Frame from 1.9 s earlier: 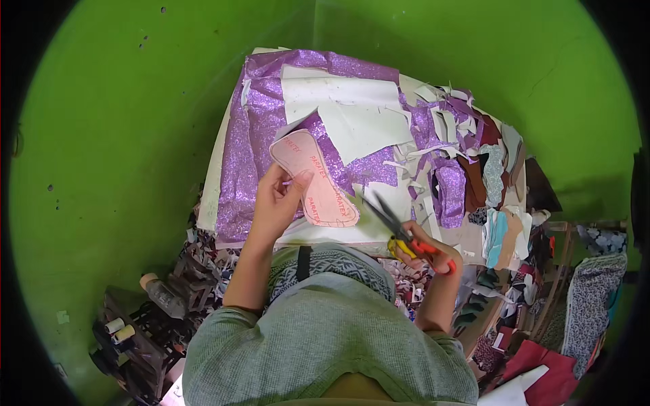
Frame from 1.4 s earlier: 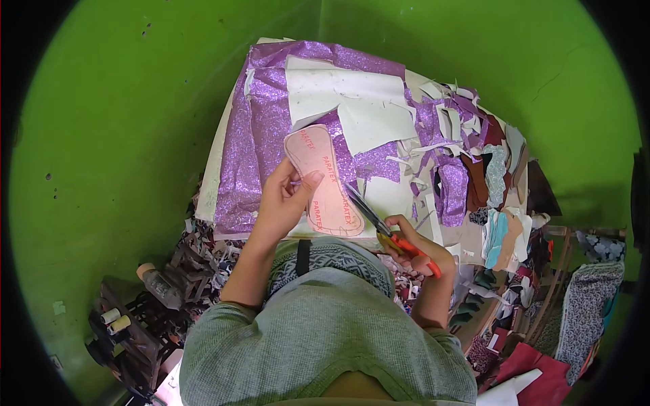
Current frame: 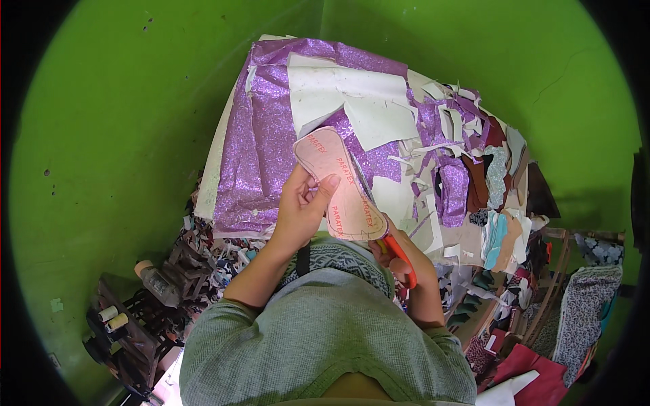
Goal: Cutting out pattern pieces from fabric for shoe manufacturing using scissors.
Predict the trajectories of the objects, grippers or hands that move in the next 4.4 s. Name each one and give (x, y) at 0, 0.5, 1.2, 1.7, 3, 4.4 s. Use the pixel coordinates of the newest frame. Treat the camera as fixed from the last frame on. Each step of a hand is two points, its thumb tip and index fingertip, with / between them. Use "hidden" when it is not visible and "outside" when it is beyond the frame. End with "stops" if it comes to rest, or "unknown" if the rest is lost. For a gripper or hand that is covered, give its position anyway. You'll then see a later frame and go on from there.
scissors with red and yellow handles: (384, 233) (385, 230) (384, 223) (386, 224) (387, 222) (377, 215)
pink shoe pattern template: (339, 186) (343, 186) (347, 188) (352, 194) (358, 201) (326, 178)
small purple glitter fabric piece: (348, 144) (350, 140) (353, 137) (359, 139) (371, 147) (332, 133)
left hand: (336, 178)/(329, 152) (342, 180)/(339, 157) (346, 188)/(341, 159) (351, 193)/(347, 163) (357, 201)/(356, 171) (325, 179)/(307, 142)
right hand: (385, 263)/(368, 217) (377, 261)/(366, 215) (381, 255)/(369, 211) (375, 253)/(376, 206) (398, 249)/(382, 209) (391, 239)/(370, 219)

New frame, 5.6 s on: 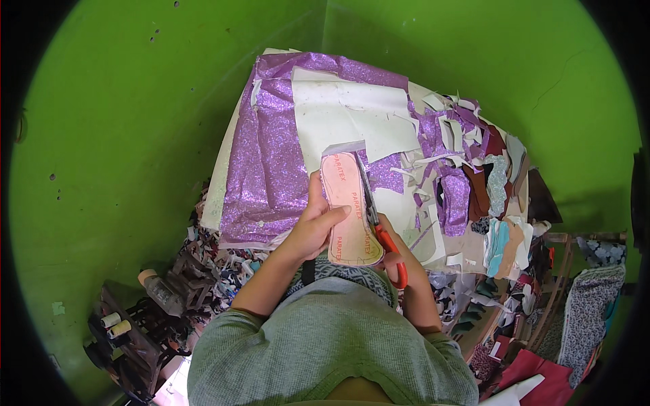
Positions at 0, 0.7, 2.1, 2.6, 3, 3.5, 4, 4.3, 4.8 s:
scissors with red and yellow handles: (376, 223) (378, 226) (380, 228) (383, 229) (384, 234) (390, 235) (412, 204) (407, 191) (404, 190)
pink shoe pattern template: (348, 209) hidden (346, 219) (339, 227) (339, 230) (330, 230) (339, 210) (367, 231) (354, 218)
right hand: (379, 244)/(368, 214) (402, 262)/(367, 220) (404, 267)/(365, 228) (400, 253)/(369, 228) (377, 260)/(369, 232) (432, 277)/(377, 231) (394, 223)/(395, 210) (378, 205)/(391, 194) (380, 207)/(391, 188)

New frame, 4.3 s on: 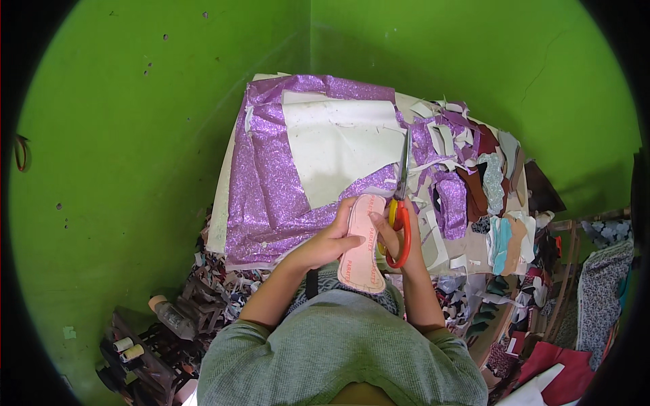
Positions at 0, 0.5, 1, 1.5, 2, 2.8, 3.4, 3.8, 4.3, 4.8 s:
scissors with red and yellow handles: (399, 199) (397, 198) (383, 237) (384, 231) (389, 240) (396, 246) (402, 250) stops
pink shoe pattern template: (364, 242) (350, 231) (329, 216) (335, 240) (339, 251) (329, 256) (323, 258) stops
left hand: (363, 238)/(365, 199) (360, 200)/(362, 189) (337, 182)/(337, 170) (350, 205)/(351, 192) (356, 211)/(358, 193) (355, 219)/(358, 203) (353, 226)/(358, 210) (352, 229)/(358, 214) (353, 235)/(358, 225) (353, 237)/(358, 227)
right hand: (372, 216)/(384, 204) (374, 217)/(384, 199) (393, 258)/(372, 244) (406, 246)/(369, 235) (427, 262)/(372, 241) (441, 274)/(381, 246) (405, 274)/(388, 251) (418, 267)/(394, 250) (450, 275)/(392, 253) (404, 272)/(391, 253)

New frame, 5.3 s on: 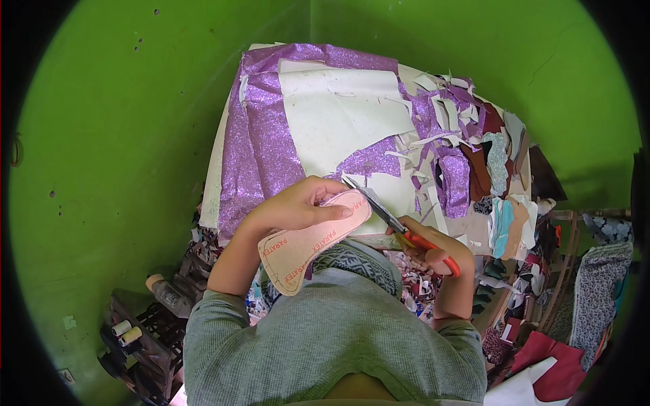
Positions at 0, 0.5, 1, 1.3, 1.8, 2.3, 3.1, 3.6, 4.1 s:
scissors with red and yellow handles: (401, 229) (398, 227) (404, 211) (387, 198) (365, 201) (372, 200) stops
pink shoe pattern template: (313, 238) (312, 235) (315, 217) (326, 194) (320, 168) stops
small purple glitter fabric piece: hidden hidden hidden hidden hidden (330, 169) (377, 177) (397, 186) (447, 182)
left hand: (351, 215)/(357, 206) (348, 213)/(355, 204) (351, 198)/(355, 190) (343, 163)/(347, 153) (305, 138)/(305, 131) (286, 149)/(293, 142) (371, 179)/(373, 176) (399, 177)/(397, 179) (450, 174)/(448, 171)
right hand: (408, 249)/(394, 234) (407, 245)/(390, 231) (405, 228)/(396, 215) (376, 208)/(389, 193) (363, 210)/(373, 187) (357, 177)/(358, 172) (396, 161)/(394, 152) (400, 191)/(399, 186) (448, 212)/(446, 205)

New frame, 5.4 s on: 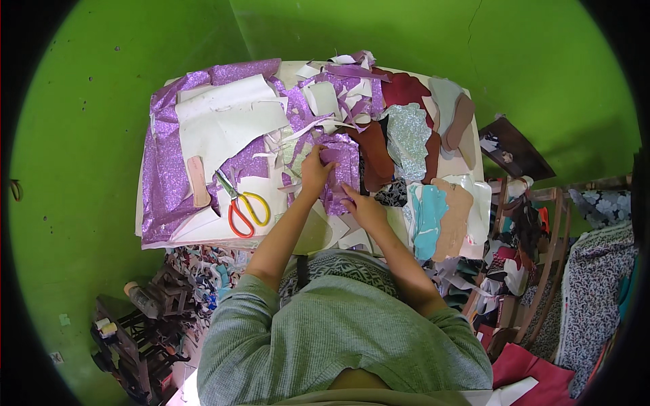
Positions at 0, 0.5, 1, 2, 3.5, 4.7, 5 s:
pink shoe pattern template: (198, 182) (198, 182) (198, 182) (199, 182) (245, 162) stops
large purple glitter fabric sheet with white backing: (208, 142) (208, 142) (208, 142) (208, 142) (206, 148) (194, 149) (195, 151)
left hand: (338, 165)/(324, 150) (334, 164)/(326, 145) (282, 180)/(274, 176) (190, 207)/(185, 198) (206, 192)/(206, 181) (171, 179)/(171, 175) (166, 200)/(165, 196)
right hand: (343, 202)/(344, 184) (349, 203)/(348, 193) (328, 203)/(327, 193) (221, 199)/(231, 191) (242, 204)/(249, 183) (260, 191)/(269, 173) (271, 154)/(272, 152)

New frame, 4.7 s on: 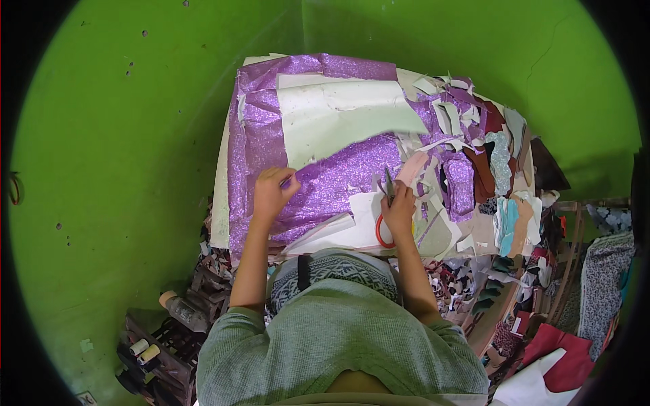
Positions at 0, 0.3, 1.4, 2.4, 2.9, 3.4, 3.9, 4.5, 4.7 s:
scissors with red and yellow handles: (390, 203) (392, 208) (392, 208) (392, 208) (387, 207) (400, 203) (424, 190) (414, 194) (412, 209)
large purple glitter fabric sheet with white backing: (305, 144) (302, 147) (308, 143) (311, 143) (290, 146) (305, 144) (314, 147) stops
left hand: (293, 180)/(292, 175) (283, 205)/(282, 200) (321, 157)/(318, 151) (300, 137)/(297, 148) (237, 164)/(236, 166) (272, 162)/(246, 161) (329, 196)/(325, 175) (292, 218)/(302, 191) (278, 222)/(288, 197)
right hand: (388, 198)/(399, 181) (411, 164)/(403, 160) (344, 163)/(345, 146) (387, 208)/(396, 186) (387, 205)/(399, 195) (398, 198)/(407, 191) (423, 180)/(434, 174) (415, 188)/(425, 176) (391, 187)/(394, 163)

